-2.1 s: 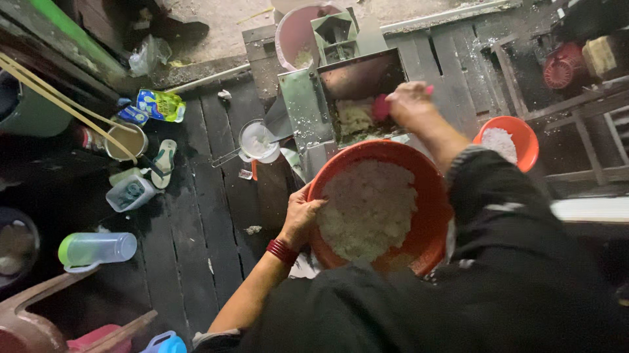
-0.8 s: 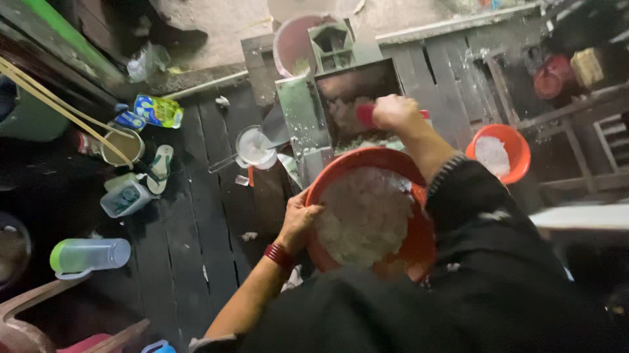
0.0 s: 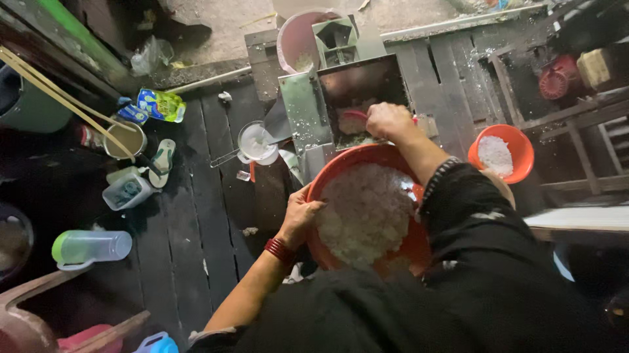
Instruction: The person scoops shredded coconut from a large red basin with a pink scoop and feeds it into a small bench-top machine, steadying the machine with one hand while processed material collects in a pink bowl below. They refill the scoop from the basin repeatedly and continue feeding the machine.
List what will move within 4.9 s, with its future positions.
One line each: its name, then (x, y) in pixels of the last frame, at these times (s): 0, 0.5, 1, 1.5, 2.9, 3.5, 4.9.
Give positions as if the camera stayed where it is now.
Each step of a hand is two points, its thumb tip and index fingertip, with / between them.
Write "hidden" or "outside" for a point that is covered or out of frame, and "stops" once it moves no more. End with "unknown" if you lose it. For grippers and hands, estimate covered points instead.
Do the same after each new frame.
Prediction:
large red basin: (372, 213) (373, 213) (373, 213) (375, 213) (375, 214) (377, 207) (377, 198)
pink plastic scoop: (364, 117) (372, 114) (372, 111) (368, 114) (431, 226) (377, 212) (398, 227)
left hand: (325, 203)/(330, 180) (326, 202)/(329, 180) (328, 203)/(331, 182) (326, 203)/(329, 183) (324, 191)/(328, 176) (323, 193)/(325, 178) (322, 182)/(323, 167)
right hand: (374, 119)/(370, 119) (379, 114)/(378, 116) (385, 111)/(380, 112) (374, 116)/(376, 116) (418, 227)/(418, 226) (375, 221)/(368, 218) (411, 222)/(407, 220)

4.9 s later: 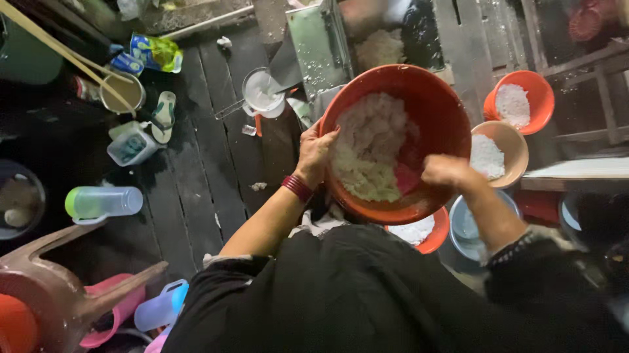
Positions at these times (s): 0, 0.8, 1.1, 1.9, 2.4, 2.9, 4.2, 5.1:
large red basin: (395, 144) (393, 145) (389, 149) (371, 165) (374, 162) (380, 161) stops
pink plastic scoop: (413, 177) (397, 145) (414, 131) (396, 59) (399, 36) (403, 39) (397, 47) (376, 59)
left hand: (338, 129)/(339, 112) (336, 135)/(337, 119) (333, 134)/(336, 115) (318, 153)/(323, 137) (322, 150)/(326, 134) (326, 144)/(331, 127) (324, 155)/(326, 130) (329, 158)/(333, 131)
right hand: (426, 172)/(422, 170) (405, 162)/(401, 164) (426, 147)/(417, 145) (404, 57)/(406, 62) (407, 45)/(404, 50) (403, 59)/(404, 62) (410, 53)/(408, 50) (388, 54)/(394, 59)

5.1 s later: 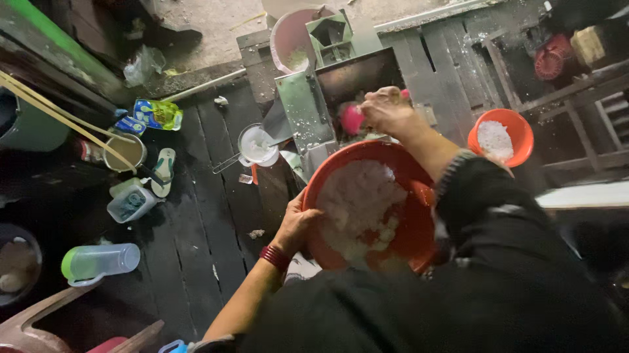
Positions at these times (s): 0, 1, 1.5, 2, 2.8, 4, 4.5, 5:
pink plastic scoop: (360, 116) (381, 91) (379, 106) (370, 109) (364, 116) (368, 108) (381, 99) (365, 105)
right hand: (370, 111)/(376, 115) (382, 83)/(390, 90) (389, 103)/(392, 104) (385, 119)/(383, 116) (373, 118)/(374, 119) (376, 119)/(384, 114) (391, 101)/(396, 104) (380, 106)/(383, 109)

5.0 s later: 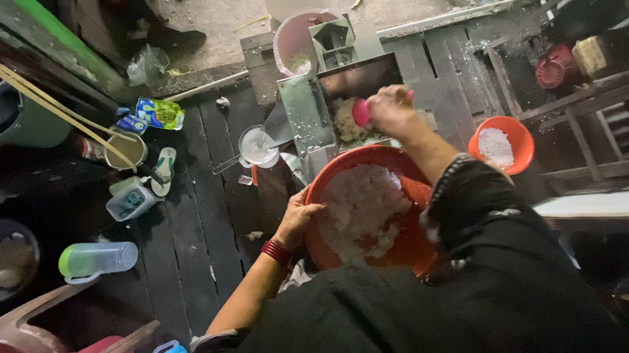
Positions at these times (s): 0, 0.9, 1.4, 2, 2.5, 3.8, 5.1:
pink plastic scoop: (368, 110) (355, 125) (357, 94) (363, 109) (367, 120) (373, 118) (416, 195)
left hand: (324, 206)/(327, 181) (327, 203)/(330, 179) (320, 205)/(323, 184) (320, 200)/(323, 180) (324, 198)/(328, 181) (321, 201)/(324, 180) (328, 191)/(334, 175)
right hand: (382, 111)/(385, 114) (368, 132)/(370, 133) (368, 94)/(372, 101) (372, 108)/(376, 116) (377, 120)/(378, 121) (389, 127)/(391, 122) (429, 219)/(431, 200)

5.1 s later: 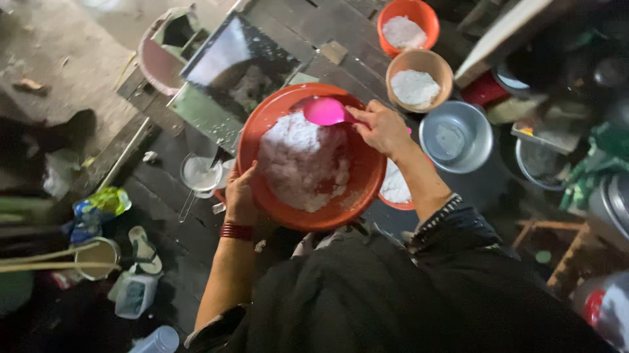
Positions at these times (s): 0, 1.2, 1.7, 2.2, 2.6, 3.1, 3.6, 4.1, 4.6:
large red basin: (312, 157) (313, 128) (307, 129) (307, 137) (306, 135) (308, 133) (309, 128) (304, 142) (303, 142)
pink plastic scoop: (334, 114) (326, 104) (312, 149) (304, 98) (246, 30) (334, 101) (311, 146) (305, 103) (239, 41)
left hand: (256, 163)/(253, 146) (261, 149)/(254, 136) (258, 155)/(251, 144) (255, 159)/(246, 146) (255, 159)/(248, 146) (259, 153)/(250, 140) (265, 157)/(258, 146) (250, 157)/(243, 144) (250, 159)/(245, 146)
right hand: (358, 126)/(348, 109) (349, 114)/(347, 111) (314, 151)/(311, 154) (323, 96)/(316, 100) (279, 45)/(257, 21) (343, 103)/(350, 104) (311, 156)/(306, 156) (321, 106)/(311, 109) (274, 58)/(250, 37)

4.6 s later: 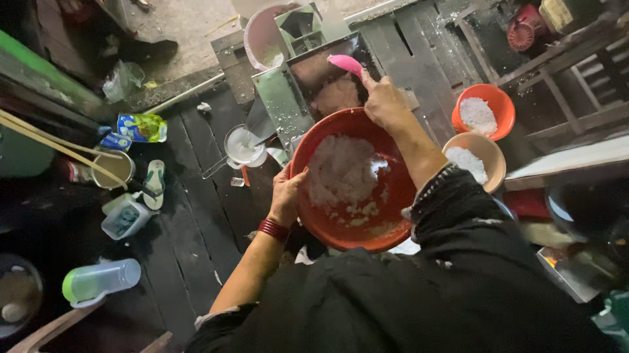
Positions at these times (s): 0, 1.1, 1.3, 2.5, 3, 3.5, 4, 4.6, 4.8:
large red basin: (360, 179) (364, 178) (360, 179) (386, 39) (403, 8) (412, 52) (401, 65) (404, 76) (408, 74)
pink plastic scoop: (352, 67) (362, 176) (374, 149) (431, 28) (361, 18) (374, 38) (419, 84) (397, 83) (379, 78)
left hand: (306, 169)/(307, 156) (307, 171)/(307, 157) (305, 172)/(305, 158) (317, 106)/(317, 83) (329, 43)/(330, 16) (332, 57)/(344, 25) (331, 53)/(343, 30) (330, 55)/(350, 24) (326, 63)/(344, 28)
right hand: (373, 95)/(363, 68) (370, 182)/(365, 175) (388, 152)/(382, 148) (426, 78)/(429, 60) (378, 70)/(372, 27) (390, 77)/(390, 64) (407, 115)/(432, 89) (382, 94)/(386, 60) (376, 113)/(384, 89)

